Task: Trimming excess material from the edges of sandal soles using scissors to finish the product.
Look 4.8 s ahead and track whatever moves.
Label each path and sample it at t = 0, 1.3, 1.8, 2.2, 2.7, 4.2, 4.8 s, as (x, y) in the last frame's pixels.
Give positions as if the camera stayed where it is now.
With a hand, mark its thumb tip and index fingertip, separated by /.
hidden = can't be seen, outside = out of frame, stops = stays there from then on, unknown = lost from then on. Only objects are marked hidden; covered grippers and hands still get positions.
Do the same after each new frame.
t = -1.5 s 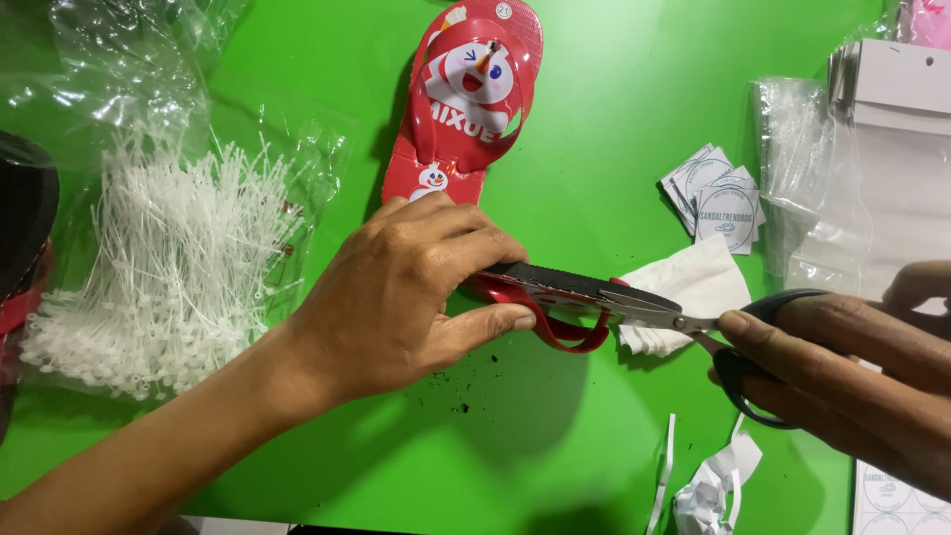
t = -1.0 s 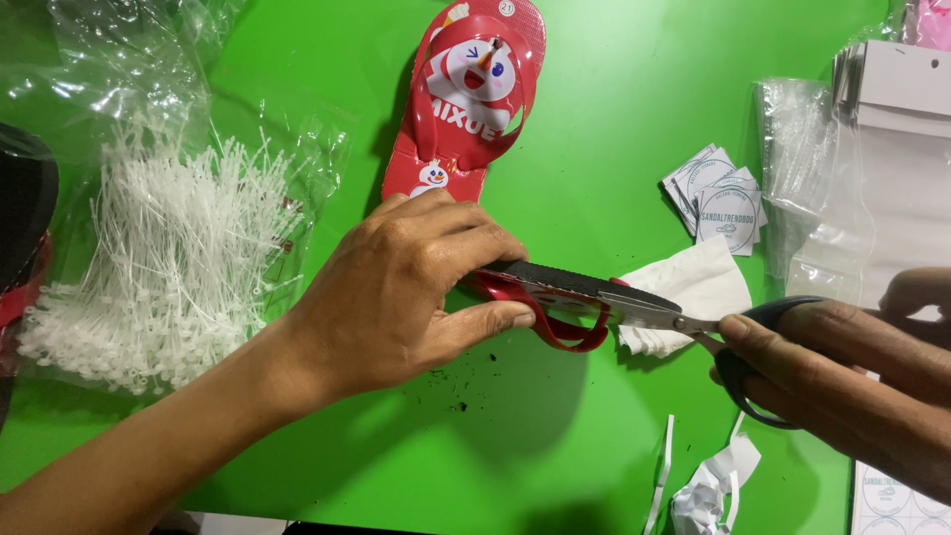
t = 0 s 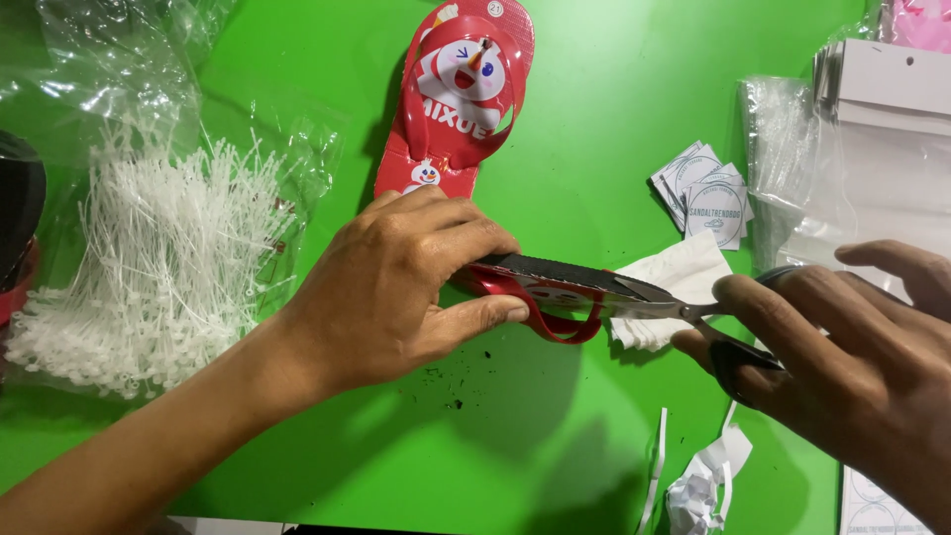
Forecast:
black-handled scissors: (687, 311) (679, 311) (682, 309) (676, 302) (678, 303) (672, 304) (662, 302)
right hand: (679, 344)/(723, 303) (711, 336)/(720, 293) (697, 356)/(713, 282) (670, 324)/(701, 266) (675, 330)/(705, 272) (685, 333)/(705, 275) (675, 328)/(702, 271)

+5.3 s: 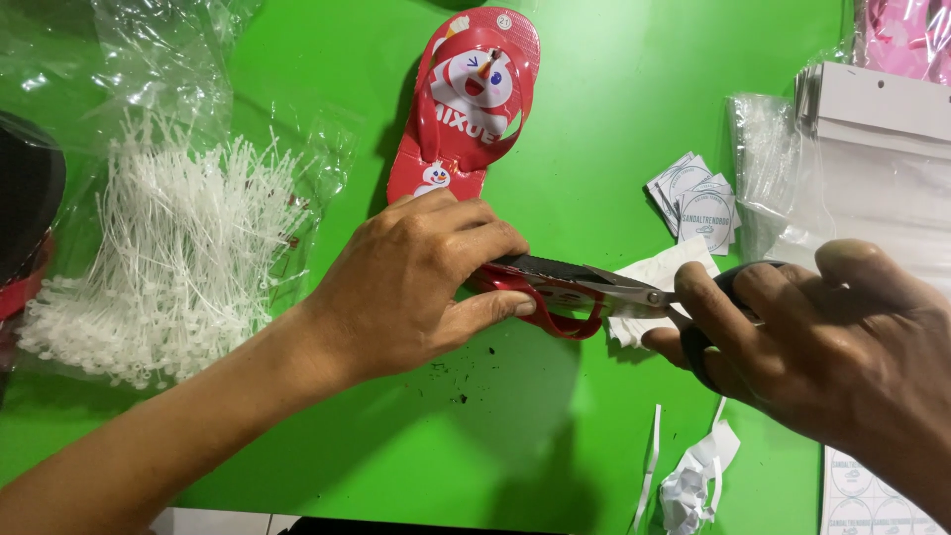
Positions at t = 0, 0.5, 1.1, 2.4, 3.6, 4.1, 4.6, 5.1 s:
red flip-flop with black sole: (520, 276) (518, 277) (518, 280) (518, 280) (576, 310) (568, 319) (575, 315) (556, 295)
black-handled scissors: (657, 299) (654, 301) (653, 301) (652, 296) (734, 247) (725, 248) (734, 251) (773, 278)
left hand: (530, 304)/(514, 254) (532, 306)/(517, 254) (531, 307)/(517, 258) (533, 309)/(515, 257) (554, 294)/(544, 273) (542, 274)/(547, 267) (551, 290)/(555, 256) (539, 287)/(579, 245)
right hand: (661, 333)/(698, 276) (668, 341)/(696, 290) (670, 314)/(701, 276) (660, 341)/(687, 290) (676, 295)/(670, 253) (673, 285)/(658, 245) (676, 293)/(668, 249) (723, 327)/(703, 287)

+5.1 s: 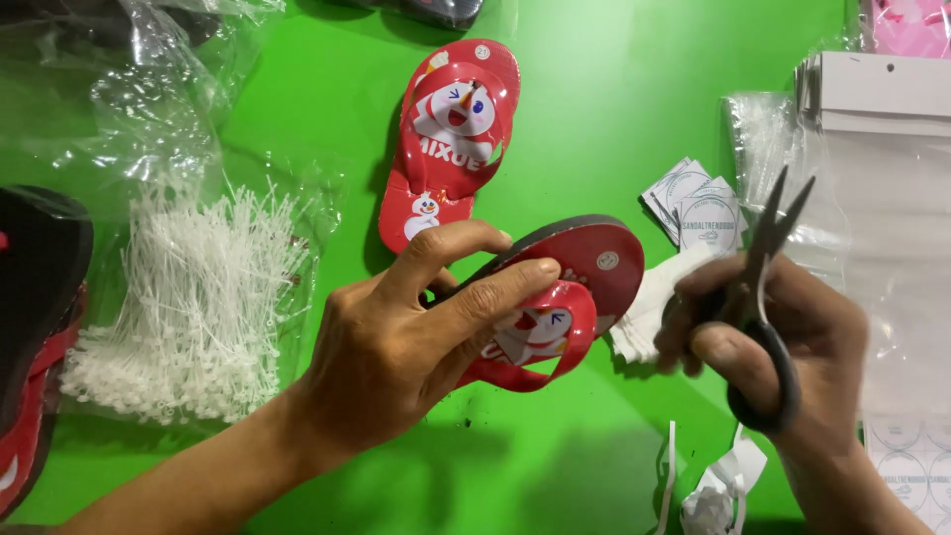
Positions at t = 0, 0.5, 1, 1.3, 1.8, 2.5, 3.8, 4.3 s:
red flip-flop with black sole: (523, 312) (484, 291) (479, 295) (478, 296) (480, 300) (483, 299) (484, 305) (483, 309)
black-handled scissors: (753, 279) (604, 392) (593, 383) (597, 384) (596, 385) (595, 389) (599, 385) (598, 397)
left hand: (508, 304)/(541, 262) (482, 267)/(501, 245) (478, 273)/(506, 254) (473, 273)/(501, 254) (461, 275)/(501, 259) (467, 273)/(505, 256) (464, 270)/(501, 255) (465, 277)/(497, 245)
right hand: (702, 334)/(687, 292) (602, 450)/(588, 441) (594, 430)/(579, 431) (587, 429)/(579, 426) (585, 435)/(584, 428) (595, 438)/(581, 433) (587, 436)/(583, 431) (579, 469)/(590, 444)

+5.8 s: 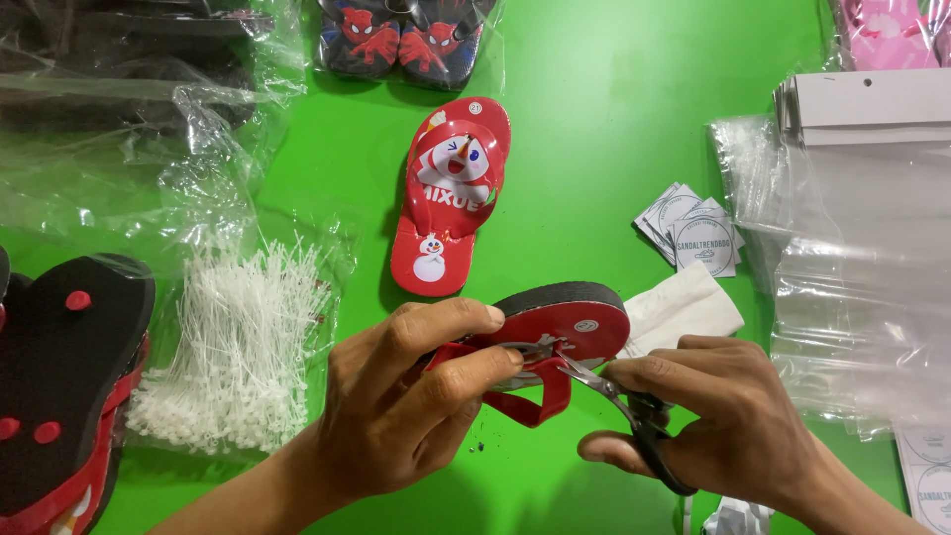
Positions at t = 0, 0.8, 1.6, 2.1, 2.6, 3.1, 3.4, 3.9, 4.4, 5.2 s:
red flip-flop with black sole: (513, 354) (515, 354) (506, 353) (458, 320) (452, 368) (493, 328) (533, 321) (519, 302) (534, 300) (524, 289)
black-handled scissors: (612, 391) (611, 390) (622, 375) (628, 344) (609, 256) (604, 184) (624, 183) (649, 364) (615, 377) (602, 385)
left hand: (477, 364)/(513, 357) (481, 368)/(513, 357) (470, 340)/(498, 319) (418, 298)/(426, 251) (449, 323)/(498, 286) (414, 278)/(535, 304) (491, 369)/(547, 362) (492, 365)/(524, 317) (504, 370)/(506, 363) (496, 365)/(479, 370)
right hand: (586, 461)/(602, 380) (588, 456)/(606, 388) (594, 440)/(602, 395) (589, 394)/(586, 352) (533, 344)/(583, 216) (558, 251)/(570, 205) (579, 227)/(589, 193) (625, 379)/(620, 327) (659, 392)/(639, 346) (642, 405)/(623, 384)

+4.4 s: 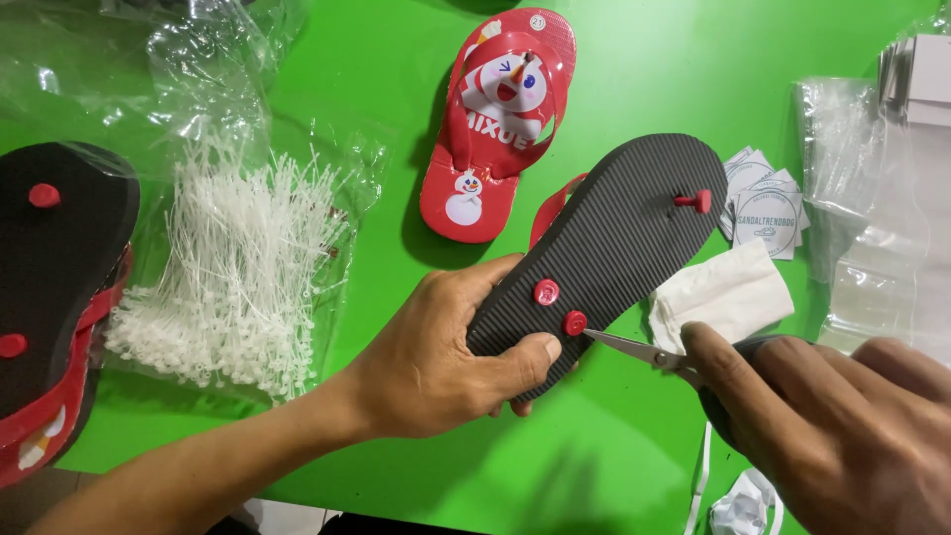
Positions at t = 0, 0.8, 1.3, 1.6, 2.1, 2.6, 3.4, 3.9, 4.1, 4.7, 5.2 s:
red flip-flop with black sole: (597, 265) (590, 251) (582, 253) (586, 253) (596, 256) (551, 250) (590, 302) (581, 295) (590, 293) (575, 305) (579, 311)
black-handled scissors: (664, 360) (635, 363) (634, 352) (634, 350) (637, 347) (624, 331) (655, 400) (637, 390) (639, 388) (664, 411) (649, 410)
left hand: (553, 342)/(553, 332) (545, 334)/(524, 338) (546, 321)/(561, 307) (544, 319)/(556, 312) (556, 332)/(563, 315) (524, 302)/(555, 304) (531, 349)/(557, 343) (527, 339)/(545, 341) (529, 344)/(543, 344) (533, 350)/(519, 347) (533, 351)/(521, 352)
right hand: (712, 382)/(700, 329) (678, 389)/(659, 365) (697, 366)/(653, 355) (645, 364)/(650, 360) (665, 346)/(664, 339) (603, 385)/(630, 350) (648, 485)/(652, 454) (617, 457)/(645, 388) (603, 429)/(648, 374) (666, 516)/(669, 465) (647, 502)/(649, 455)

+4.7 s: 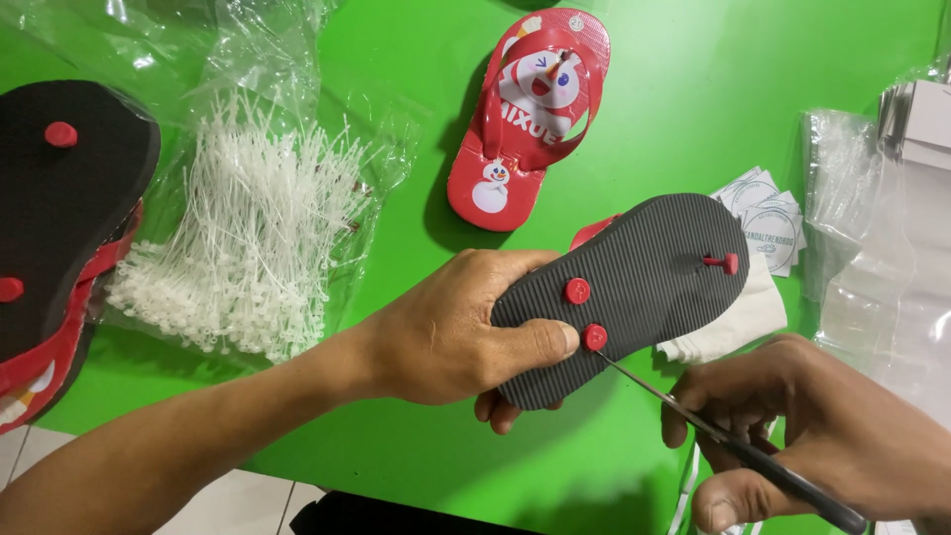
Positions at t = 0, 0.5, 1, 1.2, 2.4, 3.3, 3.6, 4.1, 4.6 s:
red flip-flop with black sole: (621, 297) (626, 303) (619, 313) (627, 317) (621, 313) (615, 295) (621, 305) (618, 295) (612, 298)
black-handled scissors: (681, 410) (670, 407) (658, 402) (652, 401) (644, 409) (653, 397) (648, 399) (648, 397) (655, 395)
right hand: (684, 509)/(679, 463) (669, 494)/(664, 452) (672, 491)/(635, 433) (672, 502)/(643, 428) (661, 501)/(654, 464) (671, 480)/(646, 453) (658, 491)/(636, 448) (647, 478)/(634, 440) (657, 473)/(650, 441)

